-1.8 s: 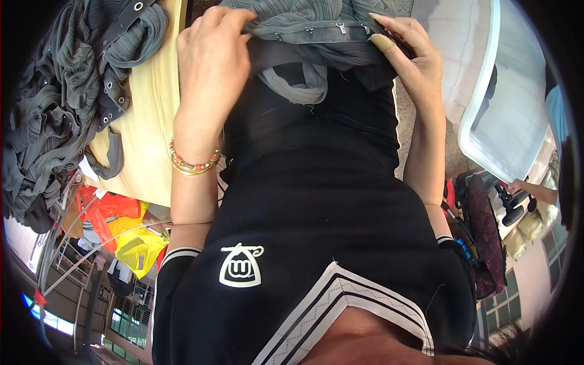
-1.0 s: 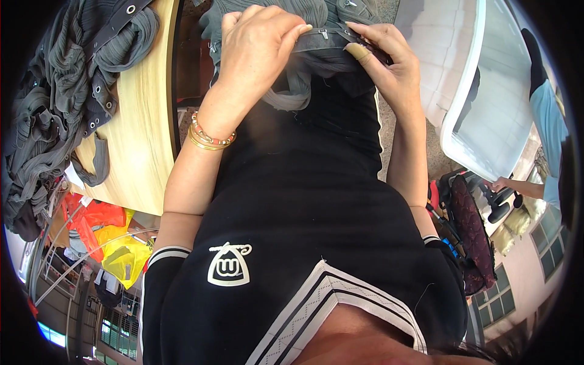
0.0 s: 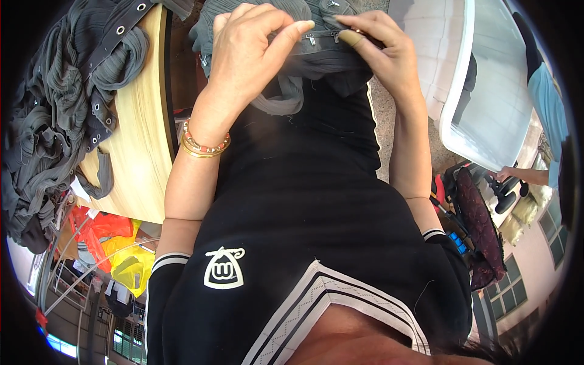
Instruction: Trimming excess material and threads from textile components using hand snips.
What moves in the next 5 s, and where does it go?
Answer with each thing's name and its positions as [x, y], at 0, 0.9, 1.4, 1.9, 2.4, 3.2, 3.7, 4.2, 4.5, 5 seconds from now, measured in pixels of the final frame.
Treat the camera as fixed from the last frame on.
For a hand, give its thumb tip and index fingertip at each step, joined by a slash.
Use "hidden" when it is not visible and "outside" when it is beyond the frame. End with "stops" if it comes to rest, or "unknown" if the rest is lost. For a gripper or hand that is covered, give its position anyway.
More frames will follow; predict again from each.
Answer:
grey ribbed garment with metal hooks: [297, 57] [316, 55] [306, 55] [306, 64] [294, 61] [291, 67] [302, 53] [307, 56] [319, 53] [302, 48]
black thread snips: [360, 35] [375, 45] [373, 47] [366, 47] [349, 46] [335, 43] [371, 43] [358, 39] [392, 36] [393, 53]
left hand: [303, 31]/[292, 27] [322, 38]/[311, 27] [311, 31]/[304, 32] [315, 36]/[309, 29] [309, 26]/[305, 27] [321, 16]/[311, 19] [324, 11]/[311, 18] [330, 15]/[317, 21] [331, 14]/[325, 9] [339, 39]/[337, 30]
right hand: [343, 38]/[337, 19] [353, 46]/[355, 24] [352, 49]/[353, 27] [345, 50]/[345, 28] [335, 52]/[332, 31] [329, 49]/[324, 31] [353, 47]/[349, 27] [348, 43]/[342, 26] [374, 39]/[375, 21] [375, 52]/[378, 34]

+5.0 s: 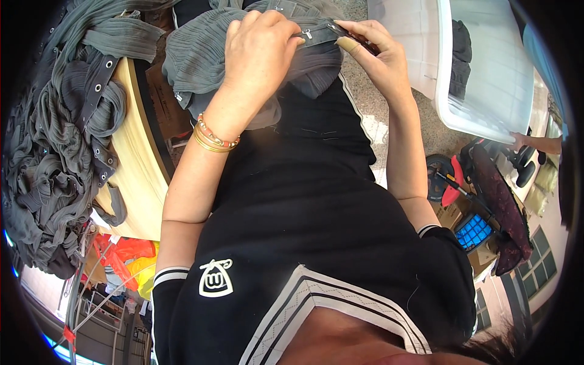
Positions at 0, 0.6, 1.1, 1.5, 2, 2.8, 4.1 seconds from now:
grey ribbed garment with metal hooks: [265, 59] [257, 58] [254, 61] [254, 62] [263, 66] [259, 70] [258, 55]
black thread snips: [358, 38] [345, 34] [333, 33] [331, 32] [352, 25] [315, 37] [363, 32]
left hand: [299, 39]/[294, 32] [295, 32]/[286, 33] [293, 28]/[286, 30] [295, 29]/[286, 30] [280, 26]/[276, 24] [278, 18]/[276, 20] [312, 21]/[303, 20]
right hand: [339, 43]/[337, 23] [328, 40]/[324, 19] [325, 41]/[316, 23] [323, 37]/[313, 23] [342, 31]/[338, 11] [307, 41]/[299, 25] [350, 38]/[350, 18]

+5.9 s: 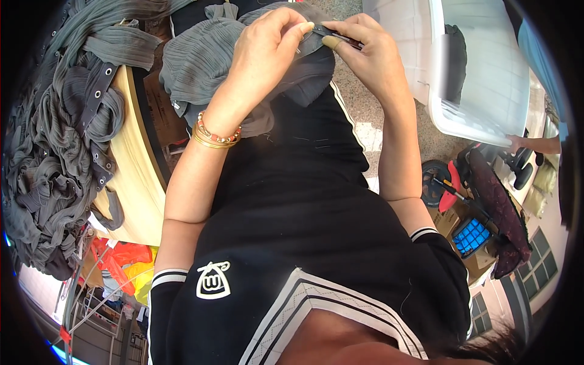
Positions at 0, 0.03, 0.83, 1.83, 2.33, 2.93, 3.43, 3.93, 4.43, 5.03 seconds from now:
grey ribbed garment with metal hooks: [251, 66] [251, 66] [251, 69] [249, 77] [248, 76] [247, 76] [246, 68] [242, 72] [245, 74] [243, 78]
black thread snips: [338, 36] [338, 37] [351, 36] [337, 51] [337, 52] [313, 45] [311, 11] [295, 6] [373, 12] [356, 46]
left hand: [306, 26]/[299, 26] [306, 27]/[299, 26] [272, 68]/[267, 54] [288, 54]/[278, 44] [283, 45]/[277, 41] [284, 41]/[279, 37] [251, 77]/[235, 60] [207, 93]/[203, 80] [165, 95]/[169, 82] [211, 67]/[217, 51]
right hand: [328, 41]/[326, 26] [328, 41]/[326, 27] [344, 42]/[341, 24] [327, 59]/[322, 43] [321, 58]/[317, 37] [313, 51]/[303, 33] [297, 17]/[298, 12] [275, 12]/[284, 16] [351, 19]/[352, 19] [341, 50]/[343, 43]

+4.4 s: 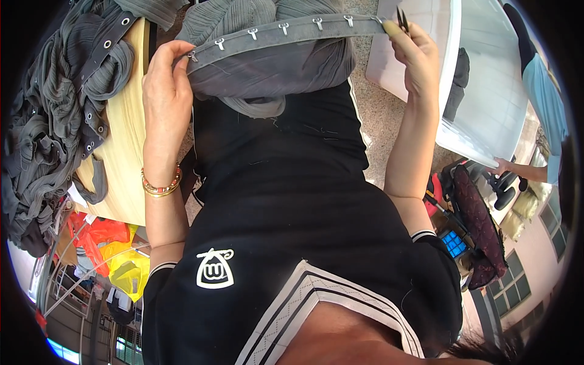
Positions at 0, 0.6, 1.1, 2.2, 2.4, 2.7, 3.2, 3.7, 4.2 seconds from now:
grey ribbed garment with metal hooks: [271, 53] [269, 57] [277, 60] [284, 56] [273, 43] [271, 47] [273, 49] [279, 47] [277, 46]
black thread snips: [404, 25] [378, 51] [351, 56] [334, 44] [364, 44] [372, 50] [366, 56] [371, 56] [373, 60]
left hand: [180, 59]/[187, 46] [238, 39]/[250, 24] [285, 40]/[285, 34] [300, 27]/[295, 25] [305, 50]/[289, 54] [319, 55]/[316, 41] [309, 35]/[302, 31] [320, 32]/[315, 26] [330, 37]/[328, 31]
right hand: [383, 25]/[383, 26] [363, 51]/[366, 45] [333, 63]/[341, 40] [321, 48]/[319, 33] [344, 43]/[344, 27] [360, 52]/[363, 36] [349, 57]/[353, 39] [354, 56]/[358, 39] [356, 57]/[360, 41]

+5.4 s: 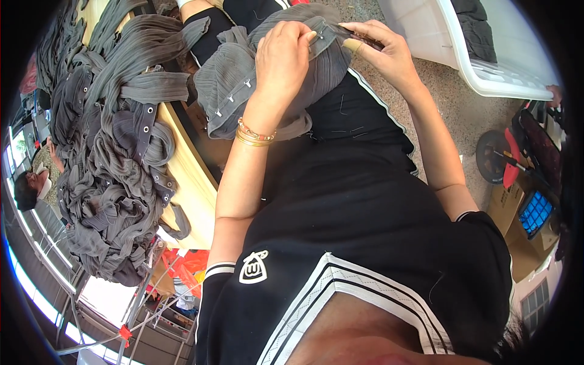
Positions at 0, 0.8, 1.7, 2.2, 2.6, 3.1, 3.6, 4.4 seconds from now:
grey ribbed garment with metal hooks: [274, 71] [262, 71] [268, 74] [266, 75] [270, 70] [274, 72] [250, 80] [269, 77]
black thread snips: [362, 38] [341, 37] [350, 37] [354, 33] [360, 32] [347, 34] [367, 24] [330, 36]
left hand: [312, 36]/[307, 35] [316, 33]/[309, 33] [298, 28]/[295, 23] [335, 55]/[331, 45] [339, 51]/[332, 49] [295, 40]/[291, 40] [328, 36]/[319, 37] [296, 25]/[294, 25]
right hand: [346, 45]/[341, 27] [344, 43]/[334, 28] [339, 36]/[334, 34] [345, 41]/[351, 46] [351, 39]/[352, 43] [342, 39]/[348, 47] [367, 33]/[361, 20] [330, 47]/[322, 27]

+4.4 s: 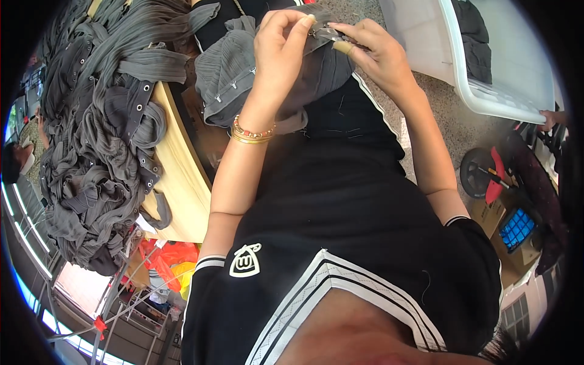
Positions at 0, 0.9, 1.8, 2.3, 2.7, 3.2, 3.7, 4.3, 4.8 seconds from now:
grey ribbed garment with metal hooks: [274, 68] [276, 66] [272, 55] [275, 64] [269, 66] [273, 65] [278, 66] [293, 77] [278, 79]
black thread snips: [339, 37] [373, 23] [381, 2] [358, 23] [382, 11] [351, 32] [356, 32] [400, 4] [363, 45]
left hand: [309, 21]/[306, 21] [319, 46]/[307, 19] [294, 44]/[309, 32] [290, 42]/[285, 34] [298, 35]/[307, 28] [277, 19]/[302, 16] [282, 20]/[308, 19] [290, 50]/[310, 43] [316, 56]/[321, 47]
right hand: [338, 48]/[333, 27] [359, 25]/[357, 12] [356, 12]/[337, 13] [333, 39]/[327, 45] [351, 24]/[341, 11] [333, 51]/[327, 12] [336, 45]/[330, 15] [378, 12]/[373, 9] [338, 49]/[338, 39]

